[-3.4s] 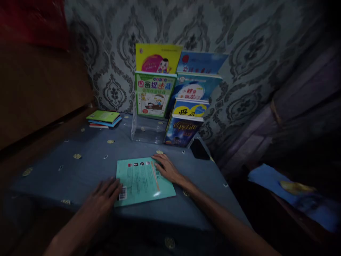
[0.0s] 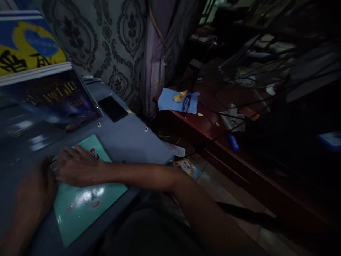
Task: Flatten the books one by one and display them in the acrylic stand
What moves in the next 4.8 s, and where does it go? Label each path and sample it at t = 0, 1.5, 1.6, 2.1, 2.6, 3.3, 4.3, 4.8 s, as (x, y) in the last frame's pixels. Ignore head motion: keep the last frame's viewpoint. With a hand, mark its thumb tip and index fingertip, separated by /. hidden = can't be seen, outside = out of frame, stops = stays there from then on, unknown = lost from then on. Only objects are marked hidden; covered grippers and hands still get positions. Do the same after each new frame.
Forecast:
teal Journey to the West paperback: (86, 185) (91, 178) (91, 179) (89, 178) (87, 177) (84, 179) (85, 179) (100, 208)
left hand: (54, 166)/(55, 153) (80, 154)/(91, 139) (80, 154)/(91, 139) (86, 156)/(99, 144) (98, 182)/(112, 165) (98, 197)/(104, 179) (59, 202)/(61, 185) (88, 240)/(73, 214)
right hand: (54, 176)/(59, 164) (98, 137)/(87, 137) (100, 137)/(86, 136) (97, 138)/(90, 138) (94, 142)/(90, 138) (93, 143)/(89, 138) (80, 173)/(70, 163) (124, 226)/(94, 203)

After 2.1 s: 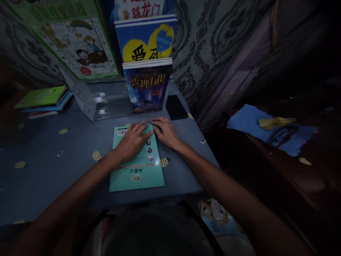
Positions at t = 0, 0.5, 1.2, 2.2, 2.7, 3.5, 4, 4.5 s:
teal Journey to the West paperback: (136, 155) (136, 153) (135, 154) (135, 154) (141, 184) (139, 192) (138, 130) (135, 139)
left hand: (142, 137)/(153, 132) (143, 162)/(160, 156) (142, 175)/(151, 163) (116, 159)/(120, 148) (124, 201)/(124, 175) (109, 197)/(116, 177) (103, 124)/(118, 121) (115, 127)/(123, 127)
right hand: (153, 126)/(147, 124) (150, 128)/(148, 123) (150, 129)/(147, 124) (134, 147)/(129, 136) (152, 214)/(140, 178) (171, 213)/(155, 196) (164, 124)/(151, 119) (151, 119)/(146, 123)

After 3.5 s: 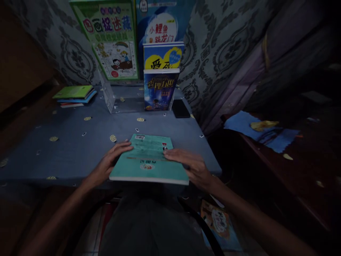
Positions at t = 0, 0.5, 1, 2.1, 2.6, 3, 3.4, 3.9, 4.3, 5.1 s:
teal Journey to the West paperback: (150, 156) (153, 116) (148, 125) (147, 135) (148, 136) (147, 137) (147, 137) (147, 133) stops
left hand: (126, 160)/(132, 148) (128, 109)/(136, 111) (134, 114)/(138, 117) (132, 119)/(135, 114) (131, 119)/(134, 113) (131, 119)/(134, 115) (135, 120)/(139, 118) (157, 146)/(167, 144) (155, 155)/(169, 152) (155, 155)/(167, 152)
right hand: (173, 169)/(163, 156) (173, 107)/(163, 108) (163, 108)/(157, 114) (134, 132)/(131, 128) (132, 128)/(130, 120) (151, 123)/(148, 117) (159, 117)/(152, 114) (157, 120)/(151, 115) (156, 120)/(151, 115) (155, 124)/(150, 118)

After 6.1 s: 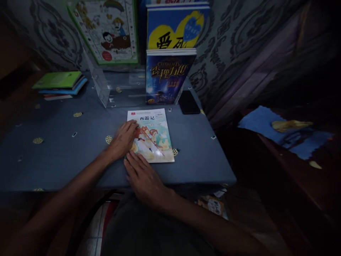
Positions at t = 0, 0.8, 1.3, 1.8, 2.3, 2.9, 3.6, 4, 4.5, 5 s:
left hand: (134, 132)/(140, 127) (136, 132)/(140, 127) (137, 133)/(140, 128) (136, 133)/(141, 128) (137, 132)/(140, 127) (134, 124)/(135, 114) (141, 126)/(143, 117) (152, 135)/(157, 126) (161, 165)/(171, 152) (155, 164)/(166, 153)
right hand: (126, 174)/(120, 162) (162, 174)/(153, 160) (163, 167)/(154, 154) (161, 140)/(157, 131) (158, 116)/(154, 112) (159, 119)/(155, 112) (159, 118)/(155, 111) (160, 116)/(154, 110) (159, 117)/(155, 110) (162, 116)/(156, 112)

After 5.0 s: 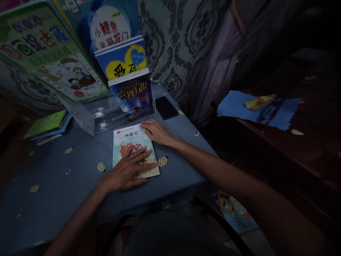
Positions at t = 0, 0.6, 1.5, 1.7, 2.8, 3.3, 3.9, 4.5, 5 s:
teal Journey to the West paperback: (134, 151) (133, 153) (121, 154) (121, 154) (121, 153) (121, 156) (123, 152) (123, 149) (124, 149)
left hand: (147, 180)/(155, 165) (136, 137)/(137, 133) (143, 144)/(141, 141) (146, 140)/(141, 140) (145, 140)/(140, 142) (132, 149)/(133, 145) (135, 166)/(133, 150) (139, 171)/(140, 161) (138, 171)/(141, 162)
right hand: (144, 130)/(139, 127) (150, 121)/(142, 119) (148, 124)/(143, 124) (149, 124)/(143, 124) (148, 119)/(143, 120) (144, 131)/(140, 133) (134, 131)/(129, 130) (134, 135)/(130, 130) (134, 139)/(130, 132)

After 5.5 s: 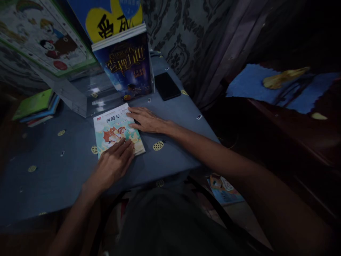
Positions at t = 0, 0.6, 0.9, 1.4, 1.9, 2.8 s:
left hand: (132, 155)/(136, 147) (129, 156)/(136, 147) (129, 155)/(135, 146) (123, 147)/(127, 137) (101, 131)/(96, 122) (94, 128)/(97, 127)
right hand: (130, 125)/(125, 115) (138, 153)/(127, 123) (140, 158)/(128, 123) (140, 158)/(127, 124) (140, 158)/(127, 124) (140, 157)/(125, 120)

